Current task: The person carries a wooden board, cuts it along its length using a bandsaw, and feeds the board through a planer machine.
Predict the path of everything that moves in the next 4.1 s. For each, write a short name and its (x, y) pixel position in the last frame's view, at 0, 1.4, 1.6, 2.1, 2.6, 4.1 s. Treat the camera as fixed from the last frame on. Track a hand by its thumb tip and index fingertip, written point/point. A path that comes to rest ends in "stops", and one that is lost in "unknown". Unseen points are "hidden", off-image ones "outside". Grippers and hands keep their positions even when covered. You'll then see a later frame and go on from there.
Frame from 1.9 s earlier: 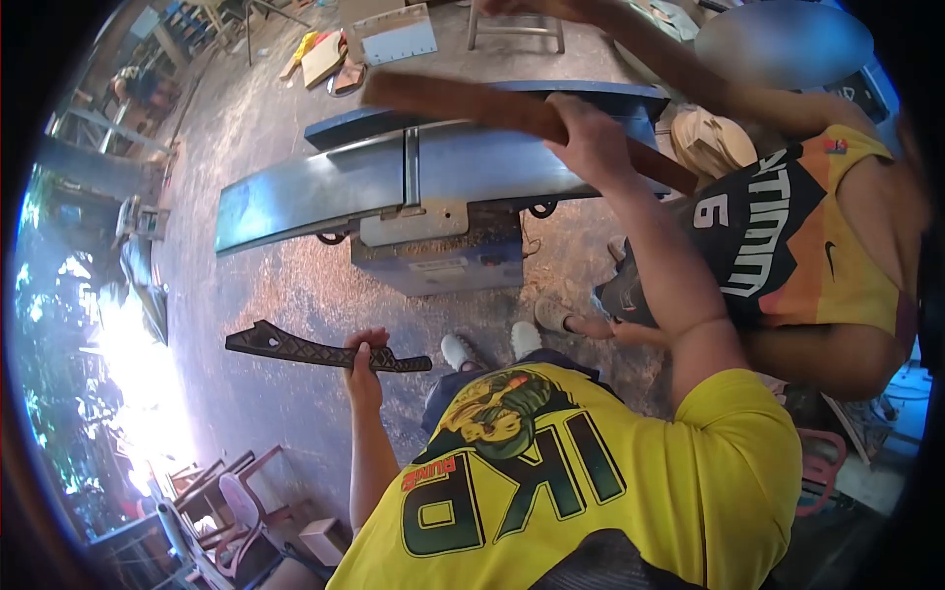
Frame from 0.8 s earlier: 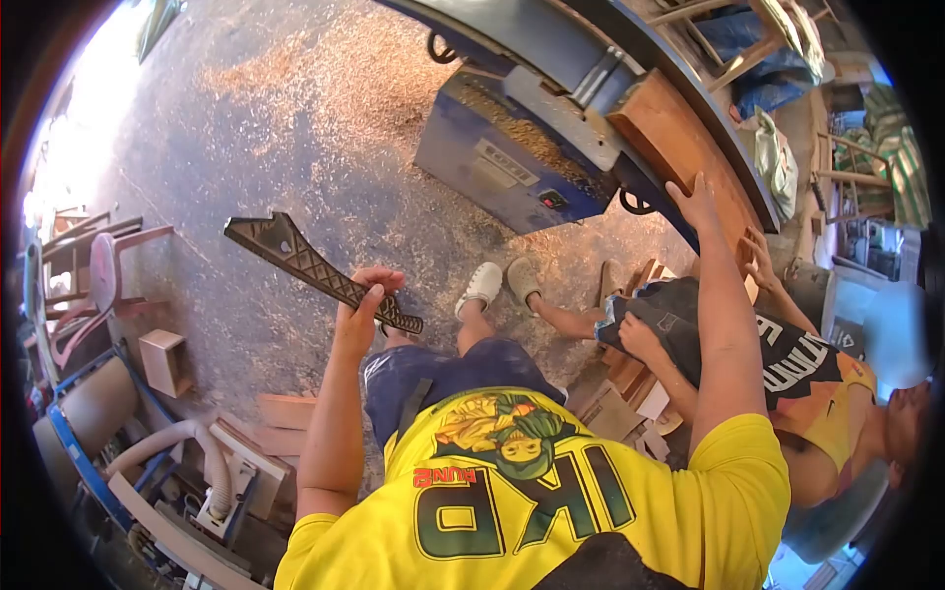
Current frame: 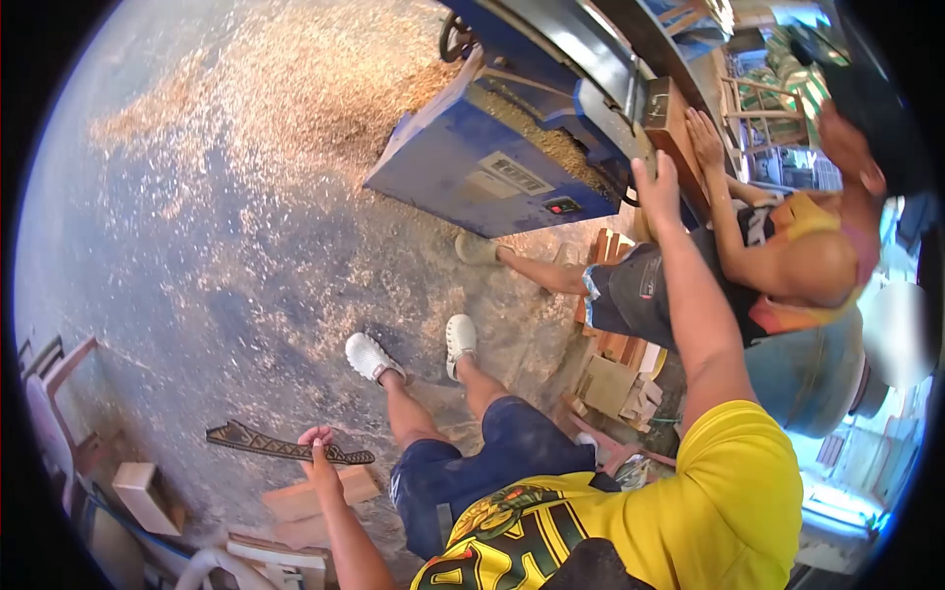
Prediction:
black plastic push stick: (288, 447) (612, 167) (647, 184) (659, 157) hidden (385, 494)
left hand: (317, 440)/(316, 429) (293, 37)/(309, 60) (226, 46)/(235, 65) (215, 46)/(226, 59) (211, 56)/(218, 73) (318, 230)/(325, 216)
right hand: (637, 161)/(665, 149) (583, 233)/(571, 268) (628, 237)/(632, 261) (649, 177)/(668, 187) (533, 484)/(540, 462) (343, 513)/(338, 515)

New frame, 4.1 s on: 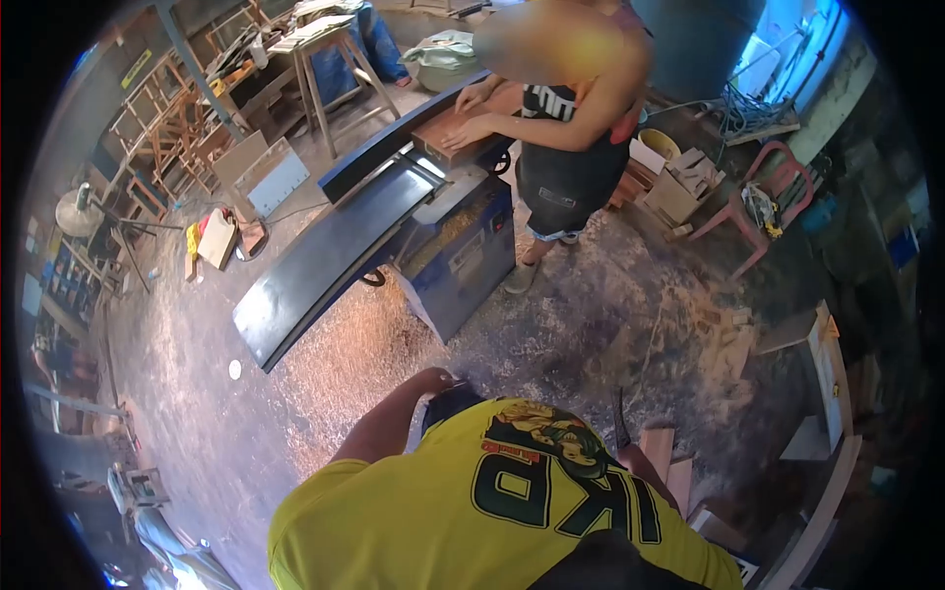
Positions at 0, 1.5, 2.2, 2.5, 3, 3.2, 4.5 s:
black plastic push stick: (622, 420) (672, 416) (706, 338) (709, 293) (727, 266) (752, 284) (855, 385)
left hand: (455, 386)/(449, 380) (557, 340)/(549, 335) (631, 269)/(624, 269) (633, 264)/(623, 265) (654, 269)/(642, 273) (678, 274)/(669, 277) (856, 376)/(851, 383)
right hand: (619, 453)/(618, 457) (662, 444)/(658, 453) (702, 362)/(702, 367) (716, 330)/(717, 334) (746, 288)/(748, 290) (749, 264)/(749, 266) (844, 355)/(844, 372)

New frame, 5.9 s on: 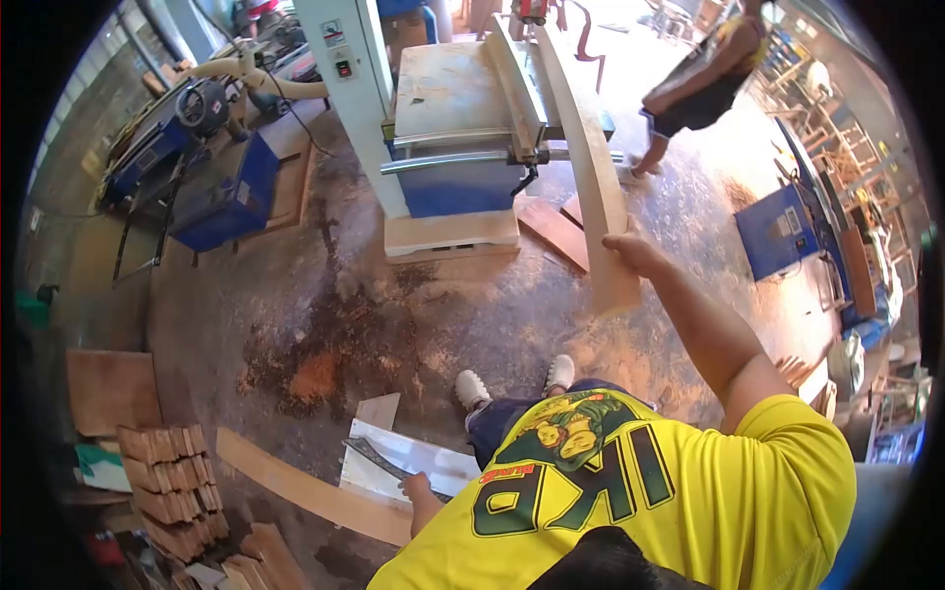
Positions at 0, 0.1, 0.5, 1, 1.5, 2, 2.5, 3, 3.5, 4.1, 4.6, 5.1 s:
long narrow pale wooden board: (591, 155) (602, 171) (668, 255) (662, 311) (620, 272) (652, 276) (631, 177) (632, 167) (629, 163) (623, 154) (617, 182) (630, 221)
left hand: (421, 476)/(405, 482) (414, 466)/(400, 473) (512, 271)/(494, 256) (587, 227)/(616, 241) (563, 210)/(589, 234) (605, 217)/(627, 238) (653, 84)/(667, 107) (561, 101)/(571, 124) unknown
right hand: (605, 243)/(607, 218) (622, 259)/(626, 234) (685, 436)/(695, 392) (663, 542)/(682, 502) (635, 554)/(657, 515) (652, 540)/(673, 505) (695, 381)/(701, 352) (721, 353)/(707, 353) unknown

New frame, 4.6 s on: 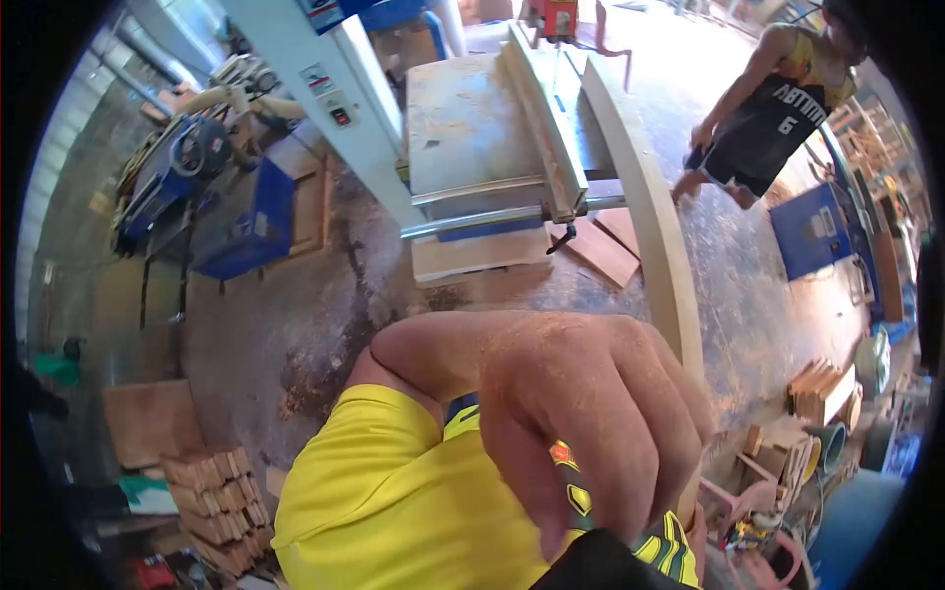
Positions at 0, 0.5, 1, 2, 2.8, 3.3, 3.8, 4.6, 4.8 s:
long narrow pale wooden board: (661, 243) (674, 290) (666, 257) (664, 299) (678, 353) (659, 362) (646, 402) (627, 397) (623, 400)
left hand: (509, 541)/(610, 516) (486, 221)/(562, 218) (374, 108)/(372, 108) (397, 124)/(380, 110) (650, 289)/(676, 307) (633, 317)/(667, 338) (627, 358)/(660, 380) (604, 338)/(638, 363) (608, 337)/(636, 364)
right hand: (672, 534)/(692, 500) (668, 535)/(689, 500) (665, 535)/(688, 498) (656, 542)/(683, 509) (660, 567)/(679, 535) outside/(662, 568) outside (653, 584)/(634, 585) (646, 582)/(628, 584)

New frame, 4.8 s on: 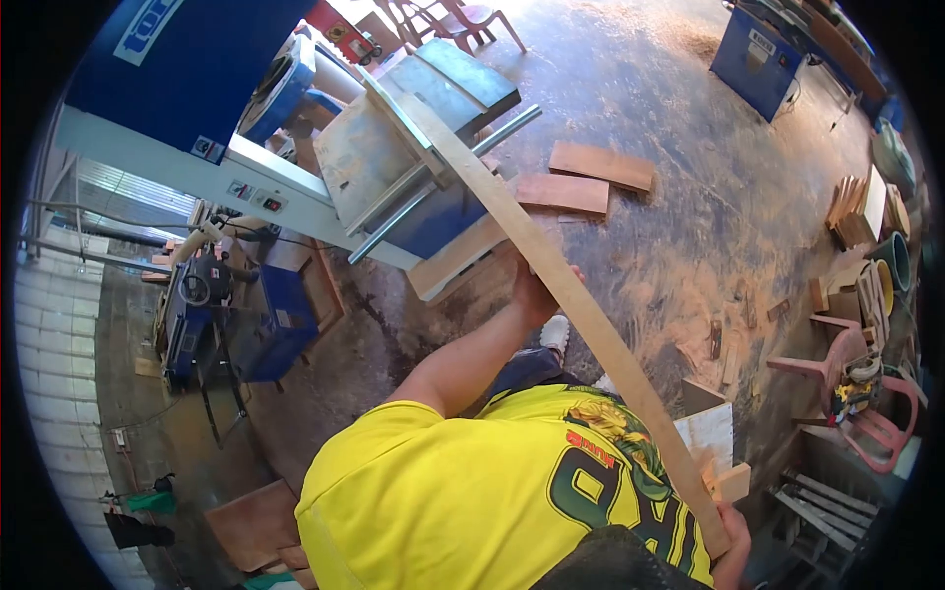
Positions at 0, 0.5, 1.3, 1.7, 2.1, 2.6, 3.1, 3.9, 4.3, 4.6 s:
long narrow pale wooden board: (573, 299) (564, 291) (567, 293) (566, 295) (563, 293) (558, 286) (549, 271) (549, 272) (544, 265) (544, 263)
left hand: (515, 248)/(562, 258) (455, 150)/(445, 134) (466, 149)/(451, 144) (468, 150)/(446, 142) (462, 149)/(446, 138) (461, 147)/(446, 139) (460, 142)/(444, 141) (453, 136)/(436, 136) stops
right hand: (724, 496)/(706, 506) (714, 505)/(704, 508) (714, 503)/(706, 504) (712, 501)/(702, 504) (707, 502)/(699, 507) (707, 503)/(701, 508) (722, 495)/(709, 493) (708, 492)/(698, 498) stops

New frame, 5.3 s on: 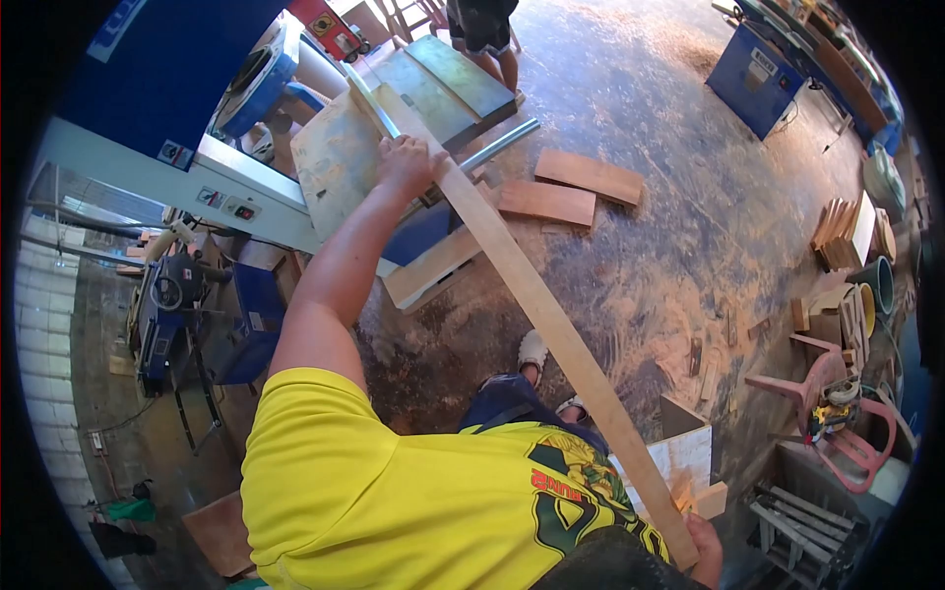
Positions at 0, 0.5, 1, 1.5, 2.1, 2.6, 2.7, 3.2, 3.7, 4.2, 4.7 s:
right hand: (686, 515)/(677, 519) (684, 515)/(677, 519) (684, 514)/(676, 518) (683, 511)/(675, 515) (682, 511)/(676, 512) (681, 509)/(673, 512) (681, 508)/(673, 512) (679, 507)/(671, 510) (679, 502)/(669, 505) stops

